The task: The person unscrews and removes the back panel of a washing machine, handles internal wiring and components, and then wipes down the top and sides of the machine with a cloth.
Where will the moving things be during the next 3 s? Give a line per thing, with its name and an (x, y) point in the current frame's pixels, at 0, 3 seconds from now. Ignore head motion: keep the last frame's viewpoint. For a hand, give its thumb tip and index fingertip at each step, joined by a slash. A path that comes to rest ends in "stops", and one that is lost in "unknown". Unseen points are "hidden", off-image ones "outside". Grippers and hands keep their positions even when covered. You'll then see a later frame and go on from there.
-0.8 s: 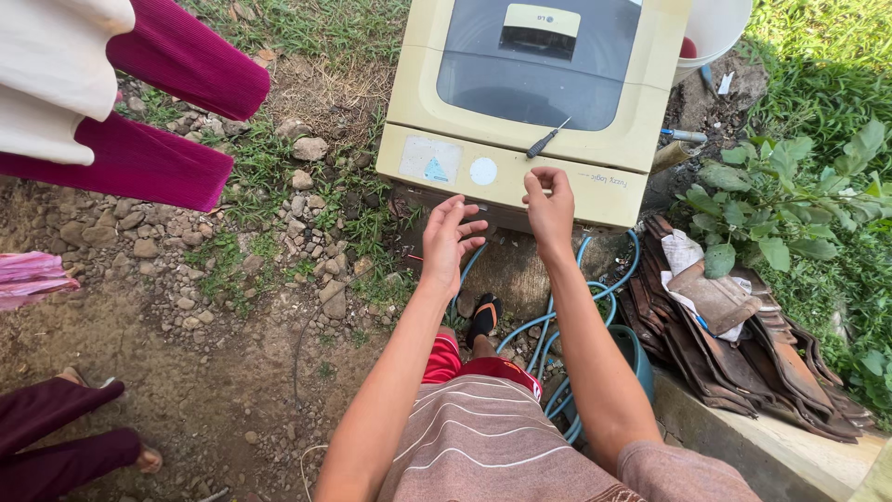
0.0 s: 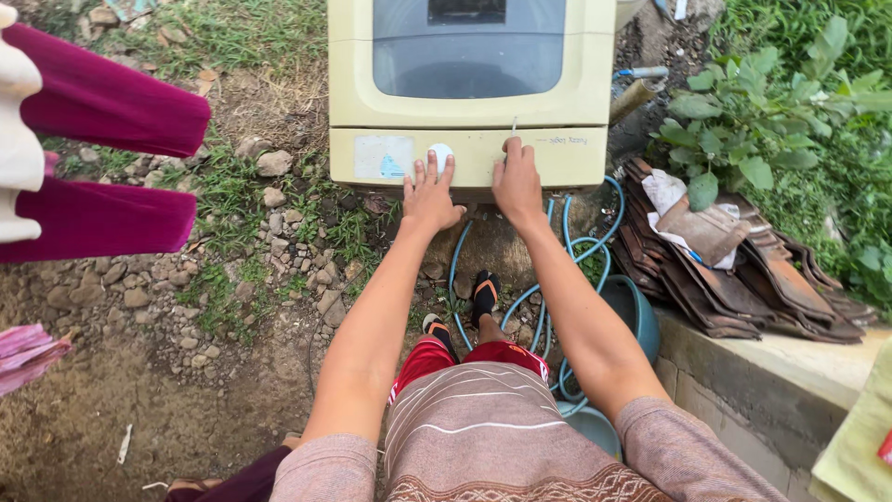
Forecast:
black-handled screwdriver: (514, 135) (515, 236)
left hand: (463, 211)/(448, 154) (523, 233)/(524, 234)
right hand: (501, 164)/(508, 153) (522, 233)/(514, 233)

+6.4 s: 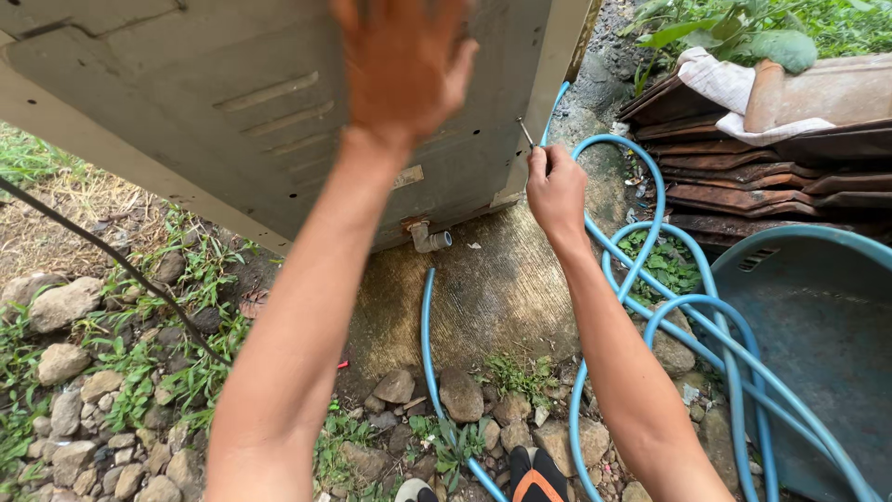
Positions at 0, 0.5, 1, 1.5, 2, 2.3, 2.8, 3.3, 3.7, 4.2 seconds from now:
black-handled screwdriver: (534, 146) (533, 151) (525, 162) (425, 237) (256, 291) (251, 297) (237, 305) stops
left hand: (469, 45)/outside (522, 121)/(520, 140) (514, 124)/(523, 132) (376, 179)/(391, 191) (193, 306)/(212, 307) (204, 279)/(235, 277) (221, 271)/(230, 268) (224, 269)/(239, 271) (233, 271)/(242, 273) (225, 266)/(237, 274)
right hand: (537, 147)/(534, 157) (538, 148)/(540, 144) (517, 170)/(530, 156) (417, 218)/(416, 220) (239, 279)/(246, 273) (233, 285)/(239, 279) (229, 290)/(234, 299) (241, 312)/(241, 323) (238, 314)/(264, 303) (237, 313)/(252, 314)

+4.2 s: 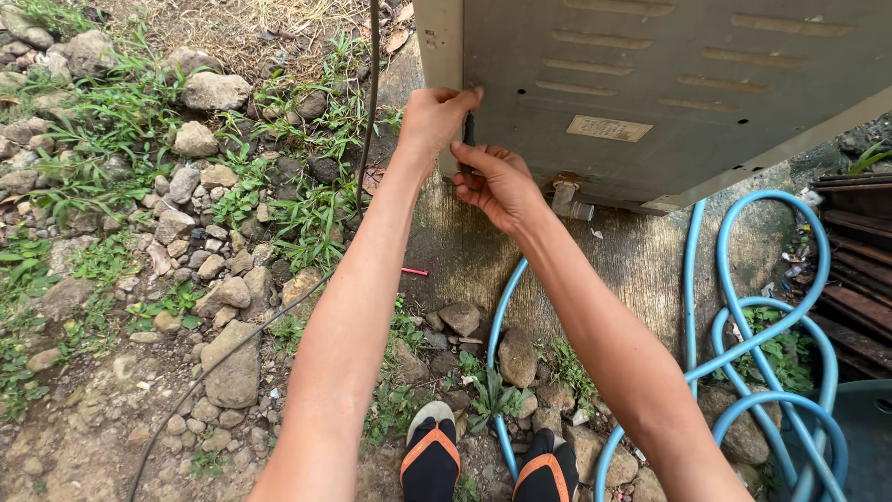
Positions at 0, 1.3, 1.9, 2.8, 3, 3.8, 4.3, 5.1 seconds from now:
black-handled screwdriver: (468, 134) (495, 146) (879, 124) (887, 148) (884, 165) hidden hidden hidden
gray vented metal back panel: (662, 53) (662, 53) (648, 45) (676, 53) (687, 56) (618, 119) (640, 131) (592, 351)
left hand: (478, 91)/(474, 108) (443, 59)/(460, 87) outside outside outside/(528, 28) (473, 1)/(473, 18) (486, 38)/(490, 43) (408, 285)/(451, 303)
right hand: (462, 146)/(469, 156) (477, 176)/(479, 171) outside outside/(865, 127) outside/(872, 139) unknown

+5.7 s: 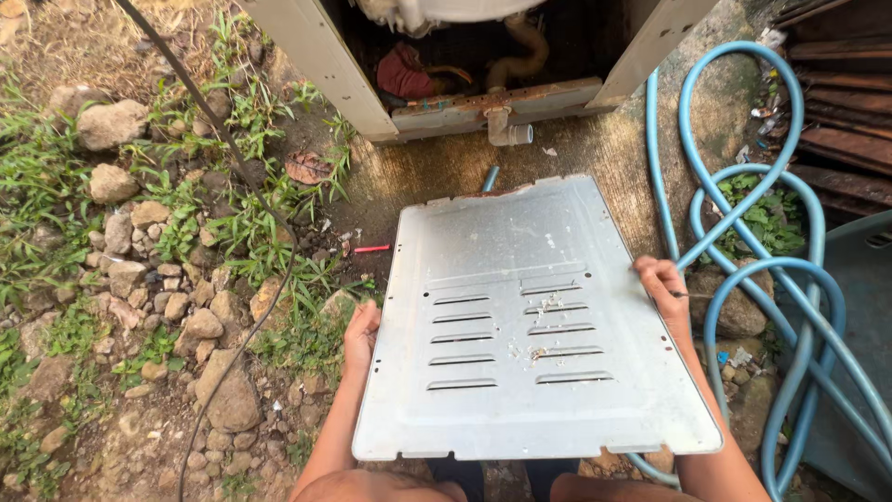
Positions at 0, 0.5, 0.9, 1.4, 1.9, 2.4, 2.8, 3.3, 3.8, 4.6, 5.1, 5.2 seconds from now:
black-handled screwdriver: (672, 291) (624, 305) (614, 305) (569, 326) (388, 369) (315, 412) (252, 429) (171, 452) (178, 455) (243, 395) (254, 357) (254, 357)
gray vented metal back panel: (513, 307) (504, 324) (499, 320) (477, 340) (339, 389) (287, 431) (254, 443) (250, 418) stops
left hand: (367, 297)/(375, 315) (394, 322)/(402, 325) (398, 334)/(398, 339) (365, 352)/(365, 354) (230, 435)/(227, 436) (190, 492)/(189, 496) (181, 487)/(167, 495) (215, 456)/(208, 453) (211, 442)/(208, 435) (259, 401)/(258, 403) (349, 383)/(319, 384) (354, 382)/(327, 383)
right hand: (647, 271)/(646, 273) (609, 303)/(608, 292) (603, 304)/(600, 302) (567, 322)/(564, 320) (417, 374)/(415, 357) (358, 412)/(369, 400) (325, 422)/(332, 405) (254, 426)/(243, 415) (269, 421)/(250, 417) (413, 357)/(409, 347) (495, 375)/(500, 365) (487, 365)/(492, 355)

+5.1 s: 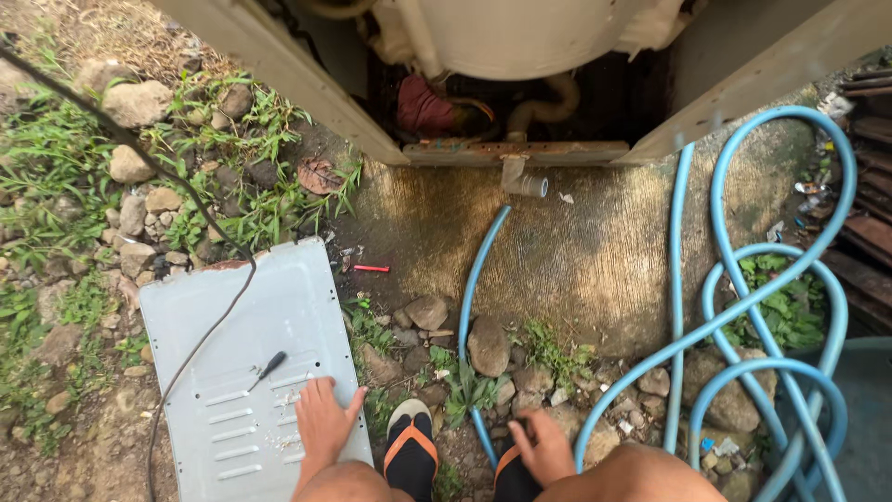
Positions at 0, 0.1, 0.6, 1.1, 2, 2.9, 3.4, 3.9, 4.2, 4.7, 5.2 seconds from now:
pink rag: (424, 106) (424, 106) (424, 106) (424, 106) (444, 35) (662, 102) (640, 164) (629, 166) (624, 142) (587, 143) (584, 145)
left hand: (360, 391)/(330, 384) (364, 390)/(337, 384) (367, 345)/(353, 339) (435, 203)/(433, 201) (404, 229)/(421, 174) (434, 200)/(435, 161) (489, 140)/(488, 109) (474, 150)/(472, 114) (463, 148)/(455, 118) (485, 120)/(468, 99) (489, 121)/(470, 108)
right hand: (514, 424)/(520, 414) (508, 413)/(515, 404) (550, 224)/(550, 220) (539, 121)/(542, 118) (467, 47)/(461, 49) (731, 160)/(723, 164) (689, 186)/(675, 174) (689, 169)/(678, 176) (669, 148)/(658, 154) (617, 143)/(606, 153) (608, 145)/(596, 153)

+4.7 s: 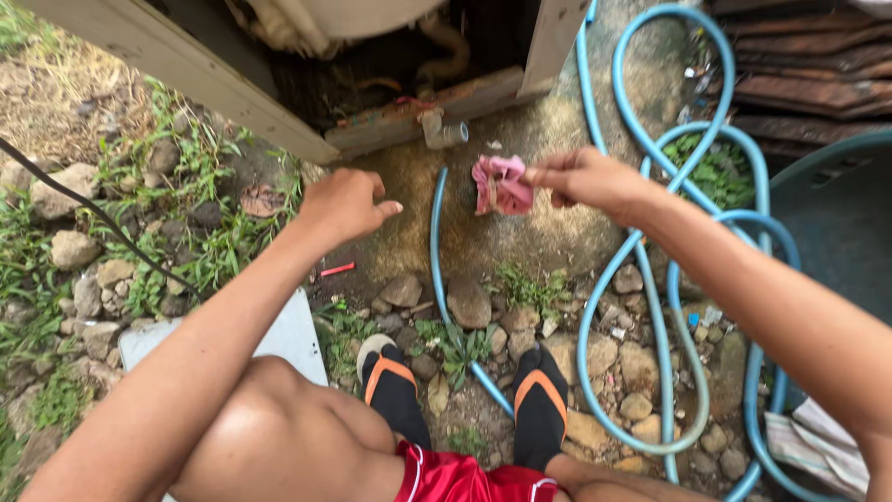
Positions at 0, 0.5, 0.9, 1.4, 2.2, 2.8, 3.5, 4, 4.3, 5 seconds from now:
pink rag: (503, 184) (501, 189) (500, 194) (539, 158) (559, 242) (624, 107) hidden hidden hidden outside
white striped cloth: (815, 449) (815, 449) (815, 449) (815, 449) (815, 449) (815, 449) (815, 449) (815, 449) (815, 449) outside
left hand: (399, 211)/(376, 197) (403, 210)/(383, 204) (413, 214)/(392, 209) (414, 221)/(392, 214) (421, 238)/(405, 213) (461, 209)/(452, 208) (454, 245)/(444, 227) (535, 255)/(525, 237) (546, 273)/(534, 255) (539, 274)/(529, 264)
right hand: (528, 176)/(525, 182) (520, 182)/(516, 189) (534, 173)/(527, 180) (582, 125)/(577, 121) (579, 315)/(576, 311) (682, 104)/(678, 109) (692, 200)/(689, 181) (633, 317)/(633, 304) (673, 308)/(673, 309) (812, 331)/(813, 344)

